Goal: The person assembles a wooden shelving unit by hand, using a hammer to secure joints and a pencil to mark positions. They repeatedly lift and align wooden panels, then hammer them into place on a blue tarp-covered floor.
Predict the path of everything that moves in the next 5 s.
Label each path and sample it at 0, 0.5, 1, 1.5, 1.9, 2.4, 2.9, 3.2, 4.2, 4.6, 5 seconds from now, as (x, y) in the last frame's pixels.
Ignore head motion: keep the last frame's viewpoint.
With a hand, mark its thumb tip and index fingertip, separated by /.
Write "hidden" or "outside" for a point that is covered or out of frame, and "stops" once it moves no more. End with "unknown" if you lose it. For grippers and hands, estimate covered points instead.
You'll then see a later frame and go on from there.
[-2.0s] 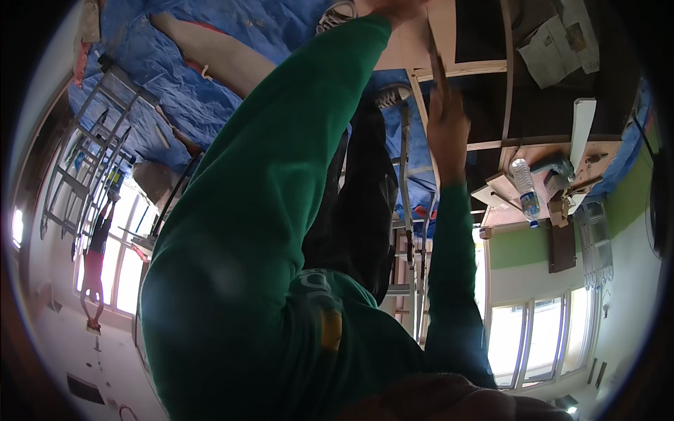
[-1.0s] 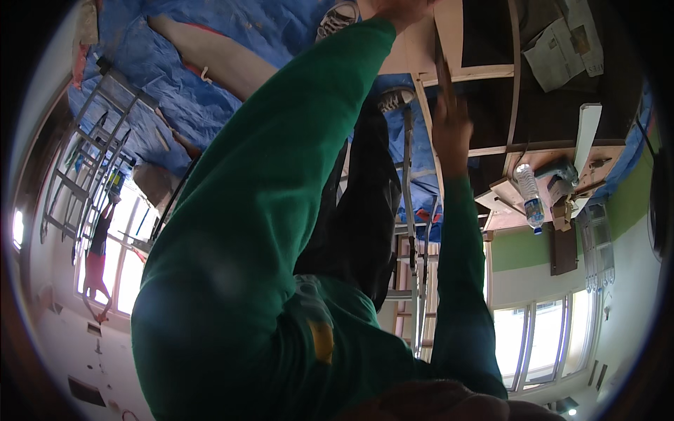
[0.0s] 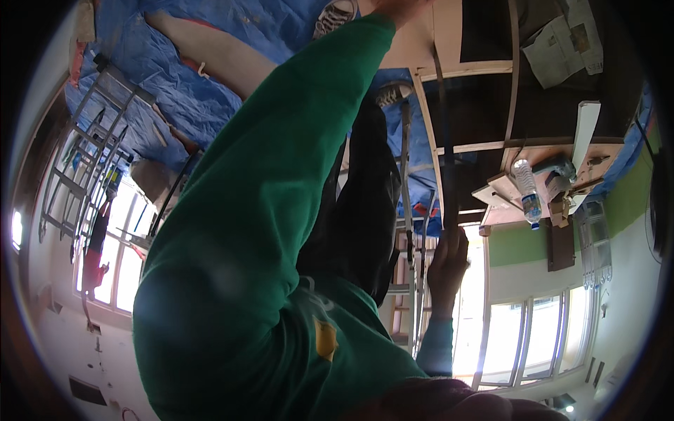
hand saw with wooden handle: (449, 174) (446, 174) (440, 68) (429, 28) (424, 32) (455, 118) (448, 139) (426, 24) (420, 53) (437, 139) (417, 36)
light plywood board: (421, 38) (416, 38) (412, 33) outside outside outside outside outside outside outside outside
right hand: (444, 237)/(449, 217) (441, 234)/(447, 213) (440, 105)/(448, 97) (426, 50)/(437, 46) (420, 55)/(435, 47) (456, 161)/(465, 141) (451, 212)/(459, 198) (426, 51)/(436, 52) (421, 90)/(433, 79) (449, 244)/(467, 213) (421, 66)/(430, 53)

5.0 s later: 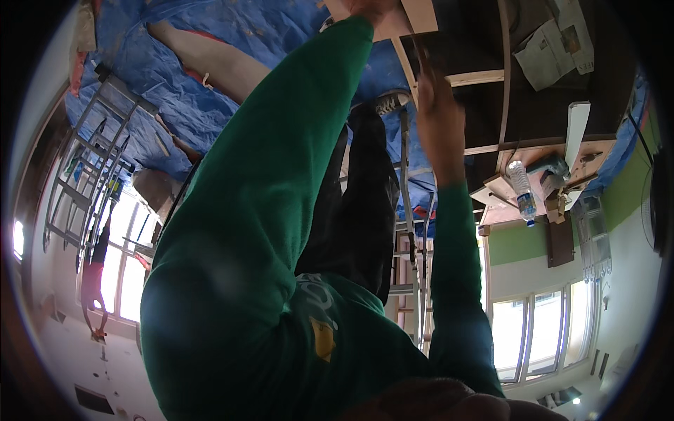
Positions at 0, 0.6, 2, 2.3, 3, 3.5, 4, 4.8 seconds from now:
hand saw with wooden handle: (420, 55) (423, 44) (437, 114) (429, 70) (467, 105) (471, 153) (444, 162) (436, 165)
light plywood board: (392, 17) (395, 18) outside outside outside (409, 68) (414, 79) (414, 76)
left hand: outside outside outside outside outside (417, 53)/(366, 28) (416, 64)/(404, 25) (407, 48)/(414, 24)
right hand: (423, 83)/(431, 70) (424, 65)/(433, 58) (436, 152)/(448, 134) (434, 99)/(441, 86) (465, 168)/(464, 147) (461, 212)/(461, 189) (438, 213)/(443, 197) (427, 209)/(437, 193)

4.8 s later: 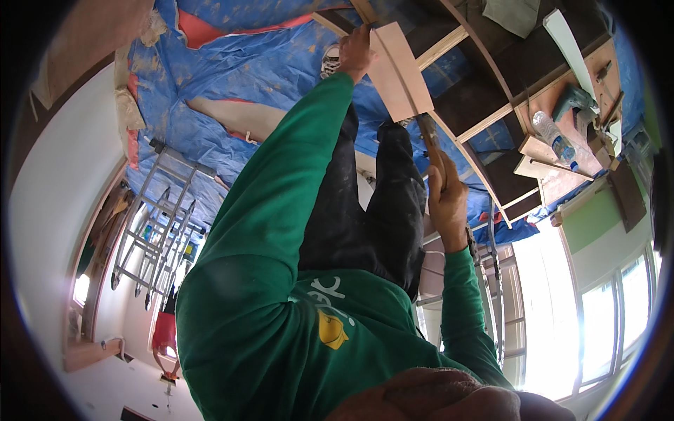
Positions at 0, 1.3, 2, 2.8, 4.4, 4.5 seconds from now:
hand saw with wooden handle: (423, 124) (419, 110) (398, 67) (374, 43) (390, 64) (387, 65)
light plywood board: (396, 72) (397, 72) (394, 74) (395, 67) (390, 58) (388, 57)
left hand: (378, 53)/(369, 31) (376, 48)/(371, 22) (375, 47)/(367, 21) (371, 38)/(366, 29) (364, 42)/(366, 36) (364, 42)/(366, 36)
right hand: (433, 168)/(440, 151) (438, 154)/(442, 140) (411, 91)/(415, 85) (382, 61)/(396, 62) (415, 101)/(424, 96) (422, 117)/(432, 106)

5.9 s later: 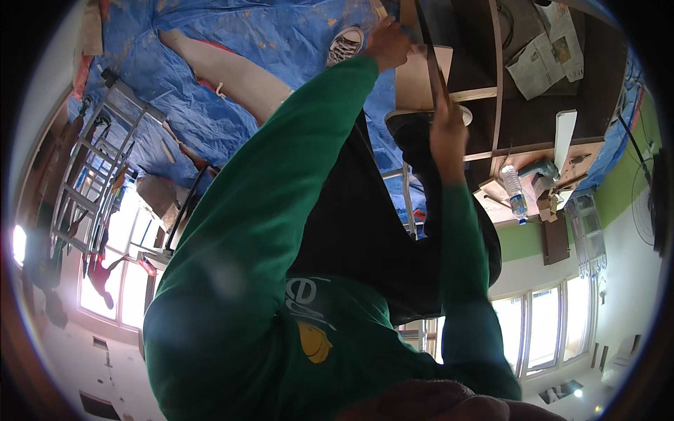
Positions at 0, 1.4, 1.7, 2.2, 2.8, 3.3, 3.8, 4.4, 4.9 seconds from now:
hand saw with wooden handle: (435, 72) (430, 100) (433, 88) (435, 108) (434, 95) (437, 53) (446, 113) (446, 112) (439, 95)
light plywood board: (420, 77) (412, 75) (419, 77) (416, 76) (418, 79) (420, 61) stops
left hand: (403, 51)/(410, 46) (393, 49)/(401, 46) (400, 52)/(407, 51) (398, 52)/(405, 47) (401, 53)/(404, 50) (409, 32)/(409, 26) (411, 35)/(410, 31) (407, 31)/(405, 28) (412, 29)/(407, 25)
right hand: (442, 109)/(445, 102) (448, 148)/(449, 133) (447, 130)/(449, 125) (453, 171)/(453, 160) (442, 136)/(444, 131) (442, 66)/(445, 70) (461, 182)/(465, 168) (464, 180)/(466, 167) (455, 144)/(456, 134)

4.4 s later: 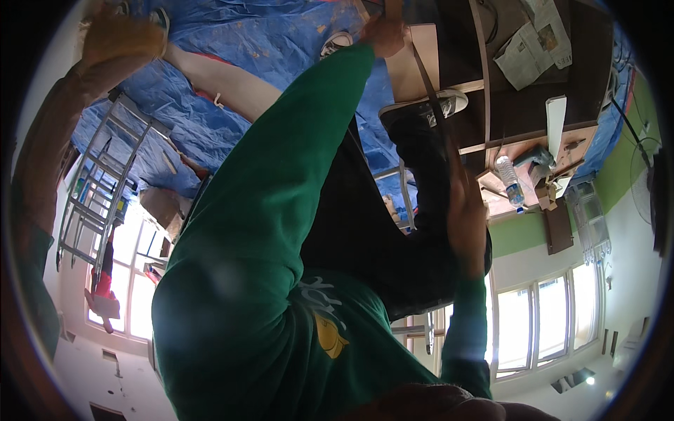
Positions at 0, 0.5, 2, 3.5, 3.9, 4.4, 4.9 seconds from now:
hand saw with wooden handle: (437, 111) (430, 94) (426, 76) (432, 104) (442, 138) (427, 80) (423, 73)
left hand: (400, 33)/(399, 30) (405, 31)/(400, 27) (408, 36)/(404, 33) (408, 35)/(405, 34) (406, 38)/(402, 34) (399, 35)/(396, 27) (405, 15)/outside
right hand: (457, 176)/(460, 164) (447, 141)/(449, 131) (437, 105)/(442, 103) (450, 156)/(453, 148) (464, 208)/(468, 185) (428, 93)/(434, 95) (424, 87)/(431, 88)

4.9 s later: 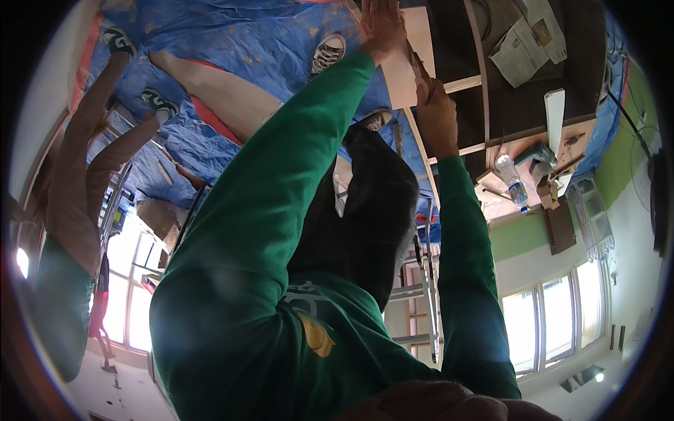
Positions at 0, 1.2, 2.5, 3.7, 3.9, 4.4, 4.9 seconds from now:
hand saw with wooden handle: (418, 67) (437, 140) (438, 146) (432, 136) (428, 100) (427, 90) (428, 122)
light plywood board: (402, 59) (408, 71) (410, 76) stops
left hand: (397, 13)/outside (403, 16)/outside (406, 14)/outside (412, 16)/outside stops
right hand: (420, 81)/(426, 84) (449, 209)/(454, 191) (447, 200)/(450, 185) (439, 180)/(444, 166) (428, 123)/(433, 120) (424, 115)/(430, 110) (435, 163)/(439, 149)

